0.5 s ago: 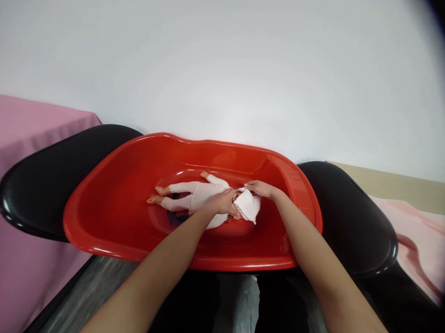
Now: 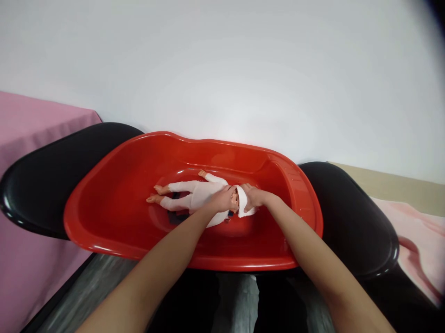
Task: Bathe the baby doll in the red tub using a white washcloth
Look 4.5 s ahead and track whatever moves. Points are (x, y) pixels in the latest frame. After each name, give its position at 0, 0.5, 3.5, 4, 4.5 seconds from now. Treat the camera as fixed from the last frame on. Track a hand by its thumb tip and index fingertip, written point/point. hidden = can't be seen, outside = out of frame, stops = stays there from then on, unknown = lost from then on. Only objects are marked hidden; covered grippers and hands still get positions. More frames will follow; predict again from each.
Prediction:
right hand: (246, 215)/(238, 191) (243, 212)/(239, 192) (243, 193)/(239, 191) (241, 201)/(236, 192) unknown

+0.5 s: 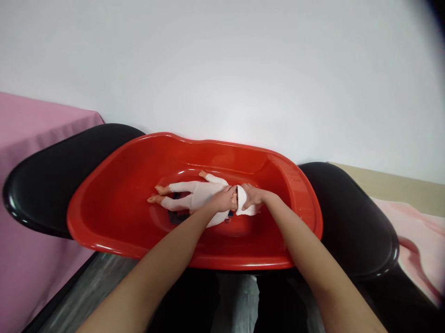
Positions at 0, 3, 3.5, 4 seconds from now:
right hand: (242, 212)/(239, 192) (243, 193)/(239, 191) (241, 201)/(235, 192) unknown

